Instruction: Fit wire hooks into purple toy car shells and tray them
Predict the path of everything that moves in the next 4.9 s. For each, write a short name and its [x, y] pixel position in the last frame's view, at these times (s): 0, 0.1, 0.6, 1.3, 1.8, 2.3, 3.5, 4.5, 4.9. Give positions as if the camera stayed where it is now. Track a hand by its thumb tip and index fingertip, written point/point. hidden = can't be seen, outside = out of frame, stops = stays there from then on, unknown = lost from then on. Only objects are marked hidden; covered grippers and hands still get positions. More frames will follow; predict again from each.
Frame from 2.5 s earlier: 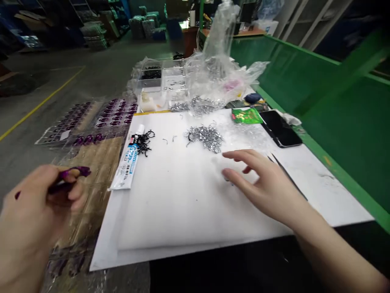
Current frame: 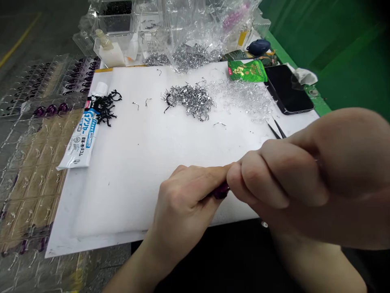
purple toy car shell: [218, 191] [218, 192] [214, 193] [212, 195] [183, 182] [171, 171] [192, 169] stops
syringe with blue needle: hidden hidden hidden [365, 147] [316, 73] [191, 128] stops
small silver wire hook: hidden hidden hidden hidden hidden hidden [222, 150] [215, 158] [215, 154]
left hand: [222, 183]/[230, 205] [220, 184]/[232, 201] [218, 186]/[245, 184] [217, 190]/[248, 181] [203, 173]/[210, 169] [167, 165]/[192, 153] [205, 176]/[197, 147] [208, 177]/[198, 149] [206, 178]/[193, 151]

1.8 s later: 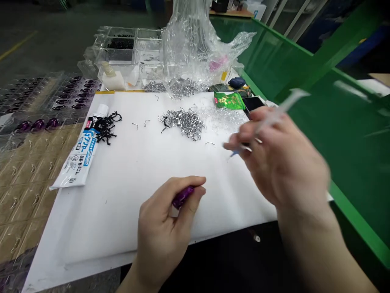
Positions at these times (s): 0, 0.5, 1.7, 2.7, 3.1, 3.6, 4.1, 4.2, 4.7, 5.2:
purple toy car shell: [183, 197] [173, 187] [190, 184] [192, 186] [190, 186] [192, 187] [192, 189] [193, 192] [195, 196] [190, 190]
syringe with blue needle: [268, 122] [189, 150] stops
small silver wire hook: hidden hidden [214, 169] [209, 176] [209, 171] [217, 174] [203, 173] hidden hidden hidden
left hand: [199, 188]/[205, 184] [170, 182]/[190, 171] [201, 190]/[194, 166] [203, 191]/[196, 168] [202, 193]/[191, 170] [203, 193]/[195, 170] [204, 194]/[197, 171] [206, 198]/[199, 174] [207, 201]/[204, 178] [196, 189]/[199, 174]
right hand: [257, 126]/[256, 122] [210, 145]/[206, 137] [211, 178]/[218, 162] [204, 183]/[207, 167] [207, 177]/[209, 167] [213, 182]/[218, 162] [203, 196]/[202, 176] [205, 200]/[202, 181] [211, 198]/[209, 183] [211, 130]/[203, 137]

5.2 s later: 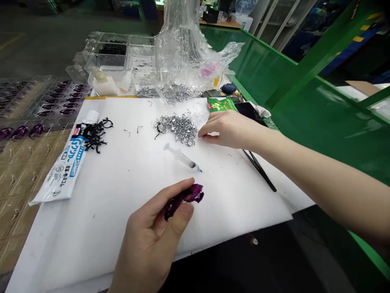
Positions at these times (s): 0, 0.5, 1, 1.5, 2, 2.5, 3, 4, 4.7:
purple toy car shell: [185, 200] [184, 195] [185, 196] [187, 199] [189, 206] [190, 208] [194, 217] [191, 213] [178, 212]
small clear hook piece: hidden [211, 164] [204, 183] [200, 184] hidden hidden hidden hidden hidden
left hand: [191, 199]/[194, 182] [191, 198]/[185, 178] [196, 202]/[190, 178] [199, 205]/[195, 182] [203, 210]/[199, 184] [202, 215]/[198, 188] [209, 227]/[207, 198] [204, 226]/[202, 195] [185, 210]/[194, 189]
right hand: [205, 136]/[197, 142] [208, 179]/[216, 163] [199, 204]/[205, 176] [200, 196]/[192, 187] [205, 202]/[198, 200] [208, 215]/[202, 193] [216, 222]/[211, 175] unknown

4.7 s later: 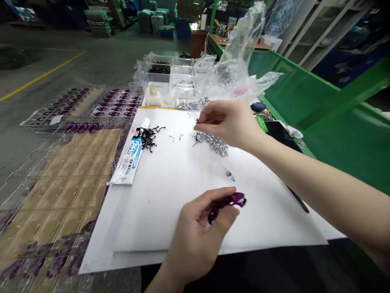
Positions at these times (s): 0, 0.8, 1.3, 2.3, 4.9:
purple toy car shell: [227, 207] [232, 198] [239, 199] [243, 211] hidden
purple toy car shell: [95, 127] [95, 127] [95, 127] [95, 127] [190, 219]
syringe with blue needle: [226, 168] [226, 168] [226, 168] [226, 168] [236, 157]
small black hook: [197, 123] [259, 194] [255, 193] [258, 203] hidden
left hand: [236, 206]/[239, 191] [240, 208]/[237, 186] [237, 208]/[248, 193] [253, 221]/[246, 197] [204, 197]/[194, 190]
right hand: [197, 130]/[203, 127] [254, 207]/[258, 190] [249, 204]/[257, 189] [258, 224]/[266, 177] [233, 165]/[230, 158]

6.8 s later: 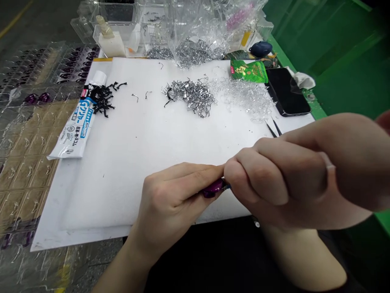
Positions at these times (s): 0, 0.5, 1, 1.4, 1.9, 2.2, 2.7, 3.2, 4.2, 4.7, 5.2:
purple toy car shell: [212, 189] [211, 190] [210, 189] [177, 185] [160, 195] [152, 188] [184, 163] [202, 170] [192, 171] [193, 183] [189, 176]
syringe with blue needle: hidden [293, 167] [243, 137] [209, 118] [205, 126] stops
small silver wire hook: hidden hidden hidden hidden hidden hidden [242, 113] [242, 159] [210, 159] hidden hidden
left hand: [219, 183]/[243, 181] [220, 186]/[239, 180] [218, 185]/[236, 175] [203, 173]/[208, 170] [166, 180]/[181, 186] [157, 161]/[189, 182] [191, 167]/[196, 141] [211, 181]/[206, 157] [212, 185]/[201, 154] [212, 191]/[208, 167] [205, 180]/[200, 163]

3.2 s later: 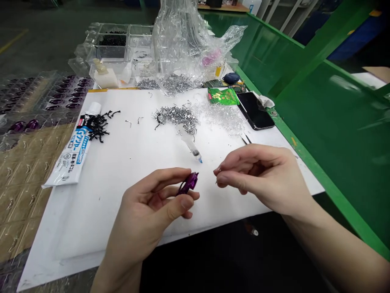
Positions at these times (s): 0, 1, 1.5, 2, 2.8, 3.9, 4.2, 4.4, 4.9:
purple toy car shell: [188, 185] [181, 186] [182, 197] [180, 191] [182, 194] [178, 192] [175, 199] [175, 196] [176, 200]
small silver wire hook: [217, 173] [194, 176] hidden hidden hidden hidden hidden hidden hidden
small clear hook piece: hidden hidden hidden hidden [200, 117] [202, 181] [192, 194] [191, 194] [196, 200]
left hand: [196, 194]/[191, 174] [199, 197]/[187, 172] [200, 202]/[193, 182] [193, 193]/[188, 179] [195, 195]/[191, 182] [189, 189]/[193, 180] [189, 194]/[192, 184] [189, 194]/[191, 184] [191, 199]/[192, 187]
right hand: [213, 187]/[224, 168] [189, 193]/[192, 176] [193, 209]/[196, 189] [208, 121]/[201, 122] [203, 121]/[204, 118] [213, 188]/[197, 190] [208, 200]/[190, 200] [201, 198]/[190, 198] [199, 200]/[194, 200]

